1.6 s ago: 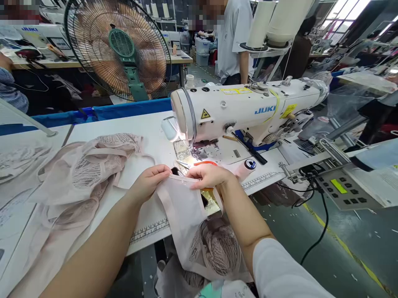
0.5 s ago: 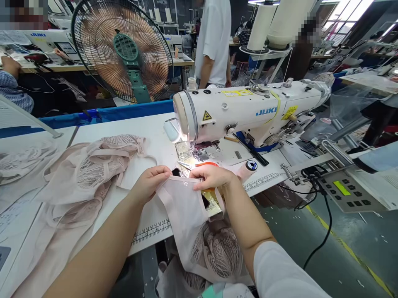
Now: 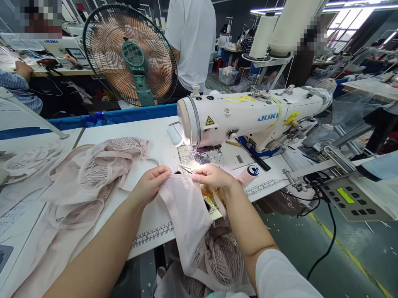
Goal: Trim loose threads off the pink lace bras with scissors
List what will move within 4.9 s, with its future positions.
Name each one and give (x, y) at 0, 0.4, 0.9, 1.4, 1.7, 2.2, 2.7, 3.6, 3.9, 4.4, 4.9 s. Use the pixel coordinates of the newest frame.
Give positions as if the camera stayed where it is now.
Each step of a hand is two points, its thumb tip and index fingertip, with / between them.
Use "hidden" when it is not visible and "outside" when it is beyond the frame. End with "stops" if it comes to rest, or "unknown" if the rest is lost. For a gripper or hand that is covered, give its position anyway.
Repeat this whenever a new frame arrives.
pink lace bra: (200, 237) (202, 230) (200, 231) (198, 226) (199, 226) (197, 227) (200, 231) (200, 238) stops
red and yellow scissors: (200, 175) (202, 170) (201, 172) (202, 172) (201, 172) (197, 173) (198, 175) (202, 173) (214, 191) (208, 198) (208, 197)
left hand: (173, 173)/(170, 179) (174, 172)/(174, 176) (175, 174)/(173, 179) (162, 170)/(160, 174) (165, 168)/(162, 173) (176, 172)/(175, 174) (179, 175)/(176, 175) (180, 177)/(179, 179) stops
right hand: (192, 180)/(199, 184) (193, 171)/(198, 172) (193, 169)/(197, 172) (194, 170)/(200, 172) (194, 169)/(200, 173) (192, 175)/(197, 179) (194, 176)/(197, 180) (210, 183)/(208, 175) (216, 197)/(217, 189) (213, 204)/(212, 200) (210, 200)/(211, 197)

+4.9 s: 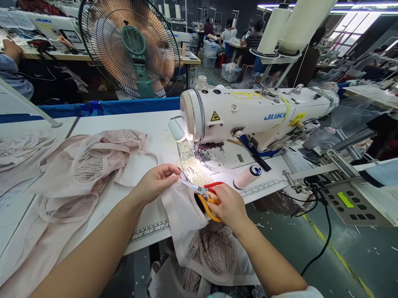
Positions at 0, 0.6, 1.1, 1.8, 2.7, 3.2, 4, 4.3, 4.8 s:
pink lace bra: (198, 234) (198, 233) (201, 236) (217, 270) outside outside outside outside (217, 257)
red and yellow scissors: (207, 195) (206, 193) (290, 213) (245, 156) stops
left hand: (181, 177)/(181, 175) (182, 177)/(179, 174) (181, 178)/(179, 175) (172, 200)/(168, 193) outside outside outside (193, 292)/outside (190, 183)/(186, 186)
right hand: (209, 198)/(210, 195) (209, 198)/(210, 193) (277, 215)/(278, 207) (263, 164)/(260, 161) outside outside (203, 296)/(216, 297) (200, 279)/(208, 284) (203, 185)/(205, 190)

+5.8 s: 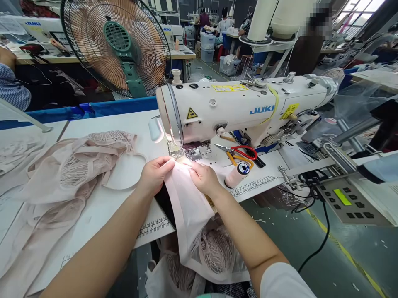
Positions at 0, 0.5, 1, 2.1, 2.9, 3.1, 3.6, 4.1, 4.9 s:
pink lace bra: (199, 228) (197, 229) (198, 229) (198, 229) (196, 230) (195, 232) (198, 231) (200, 229) (200, 283)
left hand: (176, 161)/(175, 162) (174, 162)/(174, 162) (174, 162)/(174, 162) (169, 160)/(165, 160) (175, 164)/(172, 164) (177, 166)/(176, 169) (176, 168)/(171, 178) (162, 162)/(154, 173) (166, 248)/(166, 239)
right hand: (191, 170)/(182, 163) (190, 176)/(178, 167) (189, 176)/(178, 167) (190, 173)/(192, 178) (191, 173)/(194, 178) (188, 175)/(191, 179) (191, 170)/(200, 176) (199, 169)/(206, 174) (190, 220)/(206, 219)

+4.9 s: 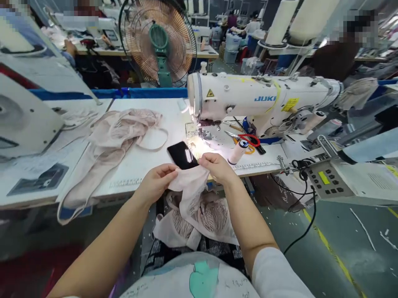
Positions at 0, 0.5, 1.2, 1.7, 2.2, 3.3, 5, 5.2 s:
pink lace bra: (198, 199) (192, 223) (188, 228) (182, 232) (191, 214) (190, 205) outside (23, 116)
left hand: (180, 171)/(179, 172) (180, 237)/(177, 239) (167, 263)/(167, 261) (158, 259)/(163, 246) (171, 195)/(170, 192) (165, 166)/(164, 166) unknown
right hand: (197, 161)/(207, 167) (193, 229)/(204, 230) (185, 247)/(199, 244) (171, 239)/(184, 238) (189, 197)/(195, 200) (189, 183)/(190, 175) (49, 82)/(52, 37) (150, 210)/(146, 201)

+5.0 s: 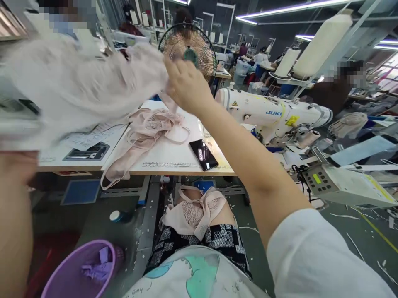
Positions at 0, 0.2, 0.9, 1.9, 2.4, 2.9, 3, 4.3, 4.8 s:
pink lace bra: (87, 83) (105, 100) (147, 142) stops
pink lace bra: (194, 213) (194, 213) (178, 218) (210, 213) (217, 216) (222, 217) (213, 221) (206, 242) (197, 240)
right hand: (172, 83)/(174, 62) (187, 177)/(183, 171) (192, 210)/(195, 203) (246, 218)/(240, 223) (291, 208)/(290, 213) (285, 204)/(285, 209) (289, 210)/(288, 213) unknown

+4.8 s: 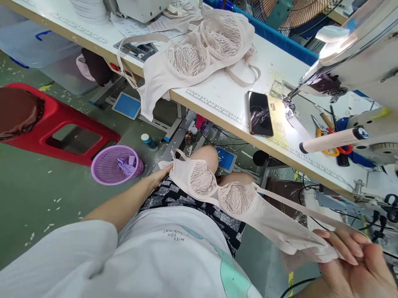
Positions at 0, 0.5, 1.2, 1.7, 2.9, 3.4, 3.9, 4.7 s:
pink lace bra: (214, 190) (209, 183) (213, 188) (237, 184) (242, 188) (242, 181) (239, 179) (269, 171)

